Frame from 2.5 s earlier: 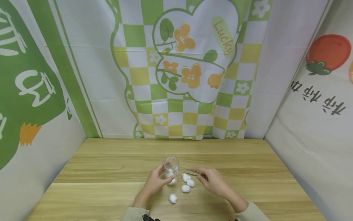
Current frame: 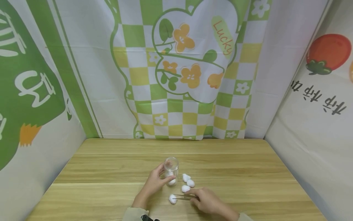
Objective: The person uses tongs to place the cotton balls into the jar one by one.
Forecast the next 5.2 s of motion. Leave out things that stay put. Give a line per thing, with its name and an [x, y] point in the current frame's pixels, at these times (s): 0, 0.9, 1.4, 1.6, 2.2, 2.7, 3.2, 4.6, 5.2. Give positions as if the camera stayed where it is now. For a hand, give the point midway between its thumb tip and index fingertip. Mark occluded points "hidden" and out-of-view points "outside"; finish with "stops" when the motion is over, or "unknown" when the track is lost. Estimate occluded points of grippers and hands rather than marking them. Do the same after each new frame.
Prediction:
metal tongs: [185, 197] [185, 196] [186, 194] [187, 193] [189, 189] [191, 185] [192, 179] [191, 167] [187, 165]
white cotton ball: [173, 199] [173, 199] [174, 196] [175, 195] [176, 190] [178, 184] [178, 178] [177, 164] [173, 163]
right hand: [182, 195] [182, 195] [183, 192] [183, 192] [185, 188] [188, 183] [189, 178] [188, 167] [184, 165]

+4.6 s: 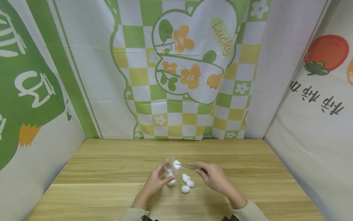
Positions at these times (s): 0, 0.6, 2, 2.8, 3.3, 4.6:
metal tongs: [190, 167] [187, 165] [189, 164] [194, 164] [196, 169] [197, 174]
white cotton ball: [176, 165] [173, 163] [173, 176] stops

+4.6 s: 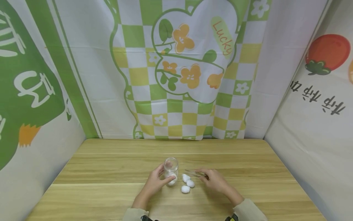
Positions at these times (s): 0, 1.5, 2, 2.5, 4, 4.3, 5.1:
metal tongs: [197, 174] [195, 179] [195, 179] [194, 175] [196, 167] [196, 164] [194, 159]
white cotton ball: [186, 178] [186, 178] [185, 179] [185, 176] [186, 166] [185, 163] [183, 158]
right hand: [192, 172] [192, 178] [191, 178] [191, 174] [193, 166] [193, 165] [191, 159]

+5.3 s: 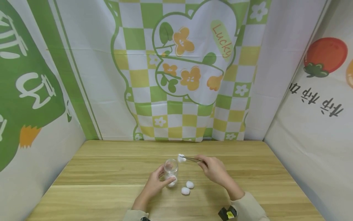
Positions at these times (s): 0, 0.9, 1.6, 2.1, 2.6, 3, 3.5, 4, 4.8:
metal tongs: [193, 160] [188, 160] [184, 166] [188, 166] [191, 166] [194, 167] [198, 171] [199, 175] [201, 180]
white cotton ball: [181, 158] [175, 159] [172, 164] [171, 175] stops
right hand: [190, 159] [184, 160] [181, 165] [185, 166] [187, 165] [190, 167] [193, 170] [196, 174] [197, 178]

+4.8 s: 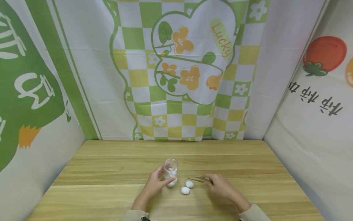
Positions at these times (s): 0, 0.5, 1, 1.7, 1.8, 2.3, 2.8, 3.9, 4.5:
metal tongs: [201, 179] [201, 181] [201, 183] [200, 185] [200, 183] [201, 179] [200, 175] [198, 167] [198, 164]
white cotton ball: [190, 184] [190, 184] [190, 184] [189, 186] [189, 183] [189, 179] [188, 175] [185, 165] [185, 161]
right hand: [197, 177] [197, 181] [198, 182] [197, 183] [197, 182] [197, 178] [197, 174] [195, 166] [195, 163]

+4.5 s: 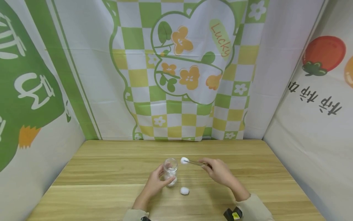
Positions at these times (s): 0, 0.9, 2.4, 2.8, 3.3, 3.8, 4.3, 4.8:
metal tongs: [198, 163] [190, 162] [184, 166] [184, 166] [186, 165] [189, 166] [191, 167] [193, 170]
white cotton ball: [185, 161] [177, 160] [171, 171] stops
right hand: [194, 163] [187, 161] [180, 166] [180, 165] [183, 165] [185, 166] [187, 167] [189, 169]

